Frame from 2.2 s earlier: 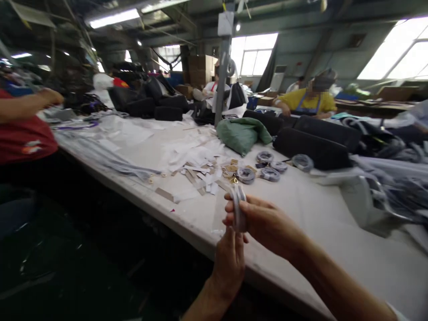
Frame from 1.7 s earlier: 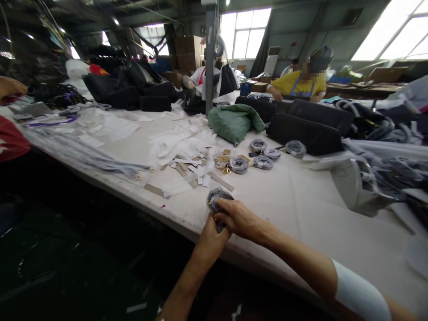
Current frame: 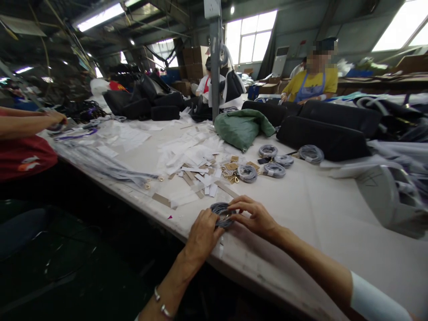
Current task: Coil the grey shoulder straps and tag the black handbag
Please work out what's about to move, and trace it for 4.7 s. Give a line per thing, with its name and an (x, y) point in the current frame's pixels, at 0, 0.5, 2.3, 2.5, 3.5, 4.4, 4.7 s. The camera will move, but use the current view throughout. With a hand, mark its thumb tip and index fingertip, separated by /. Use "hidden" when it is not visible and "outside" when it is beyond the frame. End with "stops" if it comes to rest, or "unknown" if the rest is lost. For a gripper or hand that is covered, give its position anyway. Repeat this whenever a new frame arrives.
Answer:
coiled grey strap with gold clasp: (223, 215) hidden (165, 211) (177, 209) (197, 213) (221, 215) (222, 214)
paper wrapping strip: (227, 190) (225, 190) hidden (222, 190) (206, 214) (217, 220) (220, 230)
brown cardboard strip: hidden hidden hidden (224, 187) (237, 195) stops
right hand: (231, 219)/(225, 213) (234, 196)/(233, 197) unknown

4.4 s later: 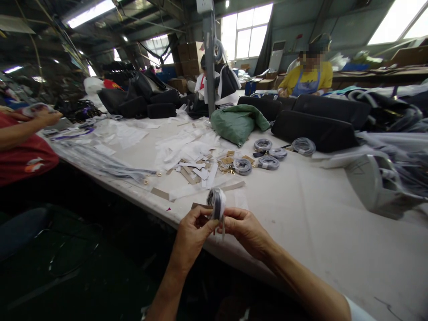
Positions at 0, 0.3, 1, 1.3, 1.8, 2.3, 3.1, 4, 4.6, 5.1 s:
coiled grey strap with gold clasp: (216, 203) (217, 202) (220, 207) (220, 210) (237, 211) (242, 214) (242, 209) (256, 211) (265, 212) (257, 209)
paper wrapping strip: (213, 209) (215, 218) (222, 213) (227, 217) (241, 228) (242, 223) (240, 218) (252, 209) (259, 208) (254, 214)
left hand: (221, 220)/(218, 215) (226, 223)/(222, 216) (224, 223)/(216, 212) (221, 222)/(221, 223) (232, 229)/(240, 217) (236, 232)/(240, 218) (244, 223)/(241, 214) (257, 210)/(252, 207) (264, 209)/(262, 210) (259, 216)/(257, 209)
right hand: (222, 223)/(216, 216) (221, 220)/(219, 218) (224, 228)/(224, 222) (224, 231)/(222, 226) (242, 223)/(237, 222) (244, 227)/(238, 225) (244, 221)/(244, 226) (396, 182)/(399, 188) (355, 209)/(351, 214) (260, 217)/(267, 224)

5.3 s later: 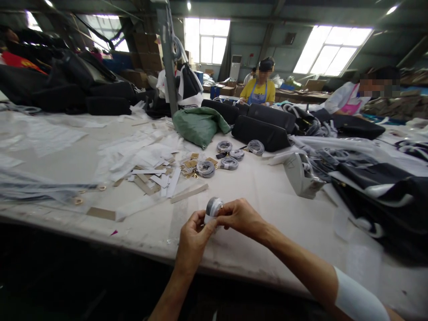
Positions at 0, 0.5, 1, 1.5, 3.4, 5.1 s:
coiled grey strap with gold clasp: (215, 210) (214, 223) (228, 201) (230, 185) (233, 181) (233, 181)
paper wrapping strip: (209, 218) (207, 217) (221, 205) (231, 196) hidden hidden
bunch of coiled grey straps: (223, 159) (223, 159) (223, 159) (223, 159) (237, 161) (242, 161)
left hand: (217, 220)/(214, 213) (210, 218)/(213, 217) (234, 225)/(234, 204) (229, 200)/(228, 200) (232, 154)/(231, 156) (236, 156)/(235, 158)
right hand: (214, 221)/(216, 224) (211, 225)/(205, 206) (237, 212)/(231, 195) (224, 171)/(221, 163) (249, 159)/(250, 159) (259, 157)/(258, 162)

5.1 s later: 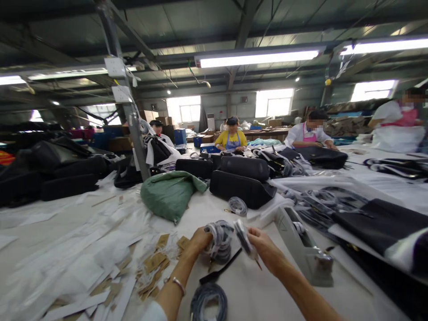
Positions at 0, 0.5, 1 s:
bunch of coiled grey straps: (225, 240) (224, 240) (223, 249)
left hand: (215, 231)/(215, 234) (219, 235)/(221, 232) (224, 238)/(219, 232)

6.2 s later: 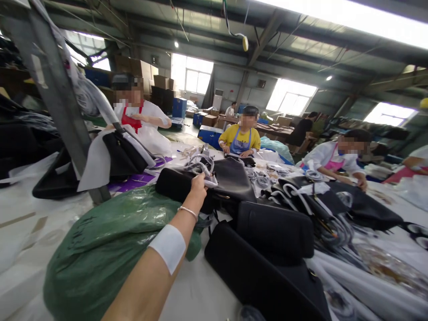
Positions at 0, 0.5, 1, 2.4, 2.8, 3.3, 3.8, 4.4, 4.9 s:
black handbag: (231, 181) (220, 183) hidden hidden hidden hidden hidden hidden outside
left hand: (205, 166)/(206, 168) (206, 95)/(216, 113) unknown

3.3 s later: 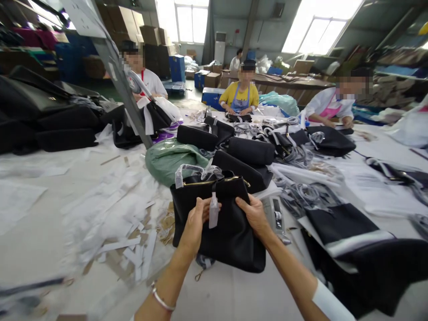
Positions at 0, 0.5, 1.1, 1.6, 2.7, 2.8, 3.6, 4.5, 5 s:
black handbag: (219, 223) (219, 223) (220, 214) (210, 211) stops
white wrapped hang tag: (214, 211) (220, 210) (230, 197) (237, 202) (237, 205) (236, 203) (232, 201) (228, 208) (227, 208)
left hand: (201, 198)/(215, 199) (205, 192)/(226, 198) (228, 189)/(229, 186) (237, 195)/(238, 194) (238, 196)/(239, 196) (238, 195)/(239, 196) (237, 204)/(237, 211) (232, 209)/(231, 218) (228, 212)/(229, 220)
right hand: (236, 199)/(234, 195) (239, 201)/(238, 200) (247, 194)/(246, 194) (241, 201)/(237, 209) (236, 199)/(235, 205) (236, 199)/(234, 204) (234, 198)/(231, 205) (227, 194)/(226, 196) (228, 192)/(223, 198)

